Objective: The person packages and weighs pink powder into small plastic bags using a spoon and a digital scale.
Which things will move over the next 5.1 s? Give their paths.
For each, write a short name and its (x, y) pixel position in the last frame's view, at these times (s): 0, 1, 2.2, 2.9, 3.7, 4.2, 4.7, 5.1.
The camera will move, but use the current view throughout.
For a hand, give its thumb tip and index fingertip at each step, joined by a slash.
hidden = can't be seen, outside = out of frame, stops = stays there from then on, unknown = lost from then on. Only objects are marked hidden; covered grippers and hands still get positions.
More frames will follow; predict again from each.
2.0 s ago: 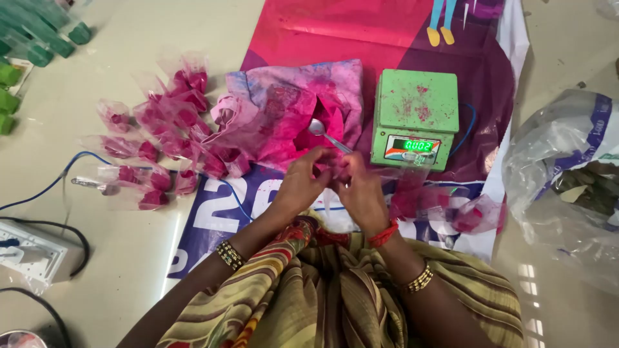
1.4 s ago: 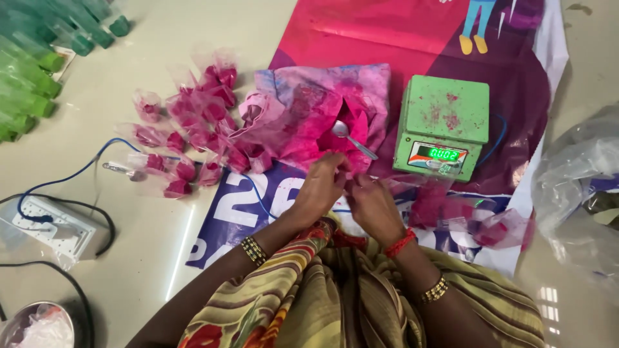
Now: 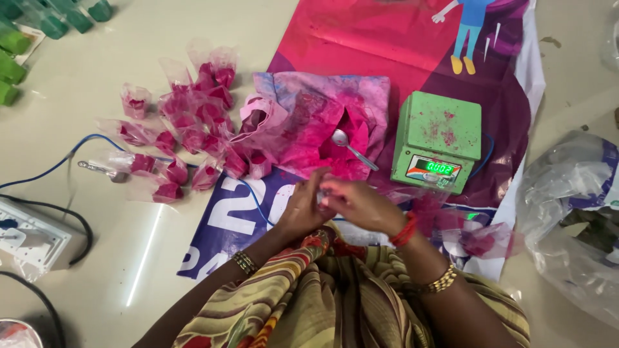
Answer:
metal spoon: (353, 150) (344, 116) (357, 136) (351, 154) (374, 130) (378, 130) (346, 128) (365, 154)
small clear plastic bag: (322, 196) (290, 181) (296, 176) (302, 170) (324, 146) (339, 138) (330, 136) (303, 149)
left hand: (334, 210)/(327, 169) (302, 195)/(286, 161) (308, 191)/(292, 155) (311, 187)/(294, 151) (332, 164)/(314, 128) (350, 159)/(330, 118) (344, 148)/(325, 114) (314, 165)/(289, 136)
right hand: (325, 202)/(319, 188) (342, 133)/(344, 121) (373, 138)/(364, 132) (363, 157)/(353, 152) (402, 132)/(392, 129) (407, 128)/(397, 126) (373, 141)/(354, 129) (378, 165)/(365, 152)

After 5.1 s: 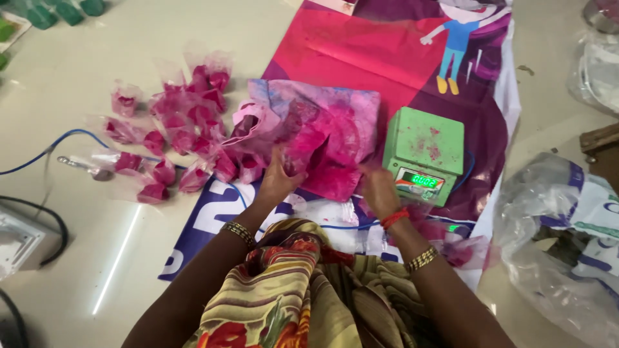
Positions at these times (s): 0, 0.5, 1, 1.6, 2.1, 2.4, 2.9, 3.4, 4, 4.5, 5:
metal spoon: (356, 166) (355, 152) (333, 149) (346, 164) (367, 144) (368, 133) (367, 146) (375, 147) (383, 139) (373, 151) (350, 153)
small clear plastic bag: (295, 158) (292, 159) (290, 160) (299, 161) (324, 160) (328, 151) (326, 169) (329, 174) (339, 154) (345, 155) (333, 152)
left hand: (305, 173)/(283, 144) (301, 174)/(283, 144) (299, 174)/(280, 143) (308, 177)/(290, 145) (332, 179)/(316, 141) (336, 159)/(327, 127) (325, 169)/(327, 154) (324, 165)/(323, 165) (333, 147)/(333, 142) (331, 150)/(335, 141) (326, 146)/(325, 135)
right hand: (366, 178)/(355, 164) (369, 159)/(358, 148) (343, 152)/(335, 145) (368, 171)/(361, 166) (399, 145)/(389, 143) (398, 134)/(389, 132) (398, 150)/(388, 148) (406, 153)/(396, 151) (416, 146)/(407, 143) (404, 151)/(395, 150) (362, 170)/(352, 152)

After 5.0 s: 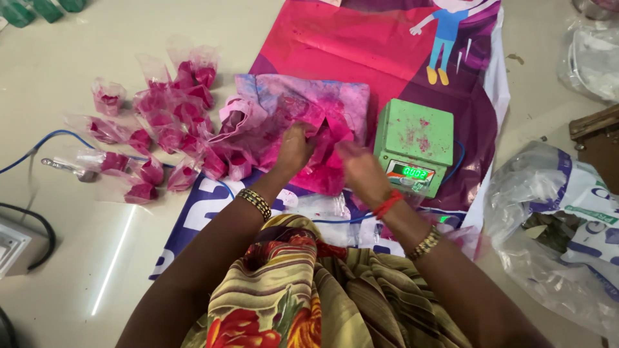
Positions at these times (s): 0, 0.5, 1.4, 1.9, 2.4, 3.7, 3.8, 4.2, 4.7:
metal spoon: (337, 145) (343, 143) (364, 144) (368, 153) (343, 158) (350, 165) stops
small clear plastic bag: (320, 145) (313, 144) (332, 167) (391, 220) (405, 213) stops
left hand: (313, 139)/(312, 128) (310, 135)/(313, 124) (324, 166)/(331, 156) (384, 234)/(397, 223) (315, 224)/(318, 210) (299, 274)/(302, 265) (298, 277)/(301, 269) (310, 288)/(321, 281) (317, 202)/(315, 197)
right hand: (349, 161)/(339, 143) (362, 146)/(355, 143) (387, 153)/(379, 148) (390, 160)/(383, 155) (363, 164)/(361, 152) (341, 236)/(353, 223) (339, 237)/(353, 221) (346, 231)/(347, 228) (333, 242)/(329, 223)

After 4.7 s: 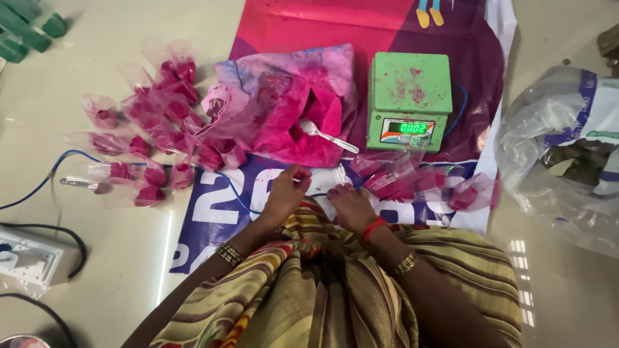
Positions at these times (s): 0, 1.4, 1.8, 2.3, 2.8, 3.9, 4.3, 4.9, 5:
small clear plastic bag: hidden (329, 178) (331, 161) (331, 164) (328, 168) (332, 160) (326, 169) (340, 182) (342, 188)
left hand: (308, 179)/(306, 174) (305, 174)/(303, 169) (321, 154)/(318, 142) (329, 160)/(329, 154) (321, 167)/(325, 156) (328, 155)/(330, 144) (307, 158)/(314, 145) (329, 185)/(341, 170) (332, 191)/(346, 174)
right hand: (337, 215)/(330, 197) (326, 191)/(333, 188) (334, 175)/(345, 175) (333, 176)/(345, 172) (336, 175)/(343, 173) (331, 171)/(340, 165) (346, 163)/(344, 148) (322, 210)/(322, 198) (320, 212)/(317, 195)

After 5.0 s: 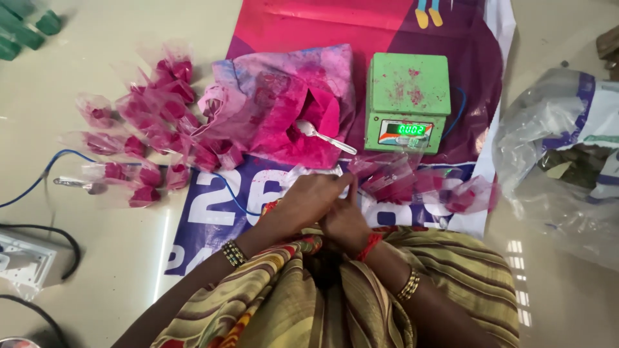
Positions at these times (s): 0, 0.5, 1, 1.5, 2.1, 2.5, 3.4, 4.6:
metal spoon: (325, 138) (325, 138) (325, 138) (322, 135) (326, 116) hidden hidden (317, 139)
small clear plastic bag: (343, 189) (317, 184) (304, 181) (279, 176) (273, 165) (270, 166) (267, 160) (268, 152)
left hand: (334, 193)/(347, 176) (322, 214)/(322, 151) (316, 196)/(308, 156) (294, 191)/(275, 155) (285, 184)/(268, 148) (279, 186)/(262, 153) (278, 178)/(261, 145) (277, 168)/(253, 139)
right hand: (320, 213)/(317, 196) (328, 197)/(319, 186) (310, 191)/(300, 180) (342, 146)/(346, 141) (333, 127)/(331, 115) (329, 110)/(330, 101) (341, 125)/(338, 119) (332, 144)/(325, 139)

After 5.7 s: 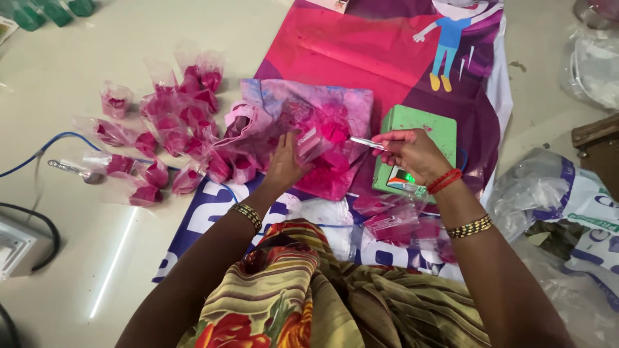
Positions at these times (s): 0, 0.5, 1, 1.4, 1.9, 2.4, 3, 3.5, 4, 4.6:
metal spoon: (358, 140) (339, 139) (350, 175) (343, 171) (337, 166) (331, 162) (333, 169) (361, 143) (351, 139) (372, 125)
small clear plastic bag: (309, 145) (318, 137) (292, 142) (284, 151) (282, 151) (283, 152) (284, 151) (306, 145) (320, 143) (315, 137)
left hand: (312, 166)/(295, 132) (325, 160)/(311, 126) (301, 158)/(282, 133) (292, 171)/(273, 145) (291, 171)/(276, 143) (292, 171)/(276, 143) (292, 169)/(277, 140) (308, 167)/(291, 136) (322, 163)/(308, 129) (322, 158)/(305, 128)
right hand: (384, 143)/(374, 140) (357, 149)/(345, 137) (369, 181)/(362, 173) (349, 178)/(341, 166) (352, 166)/(347, 151) (345, 171)/(339, 164) (347, 174)/(341, 171) (385, 148)/(378, 146) (378, 136)/(371, 137) (394, 139)/(385, 133)

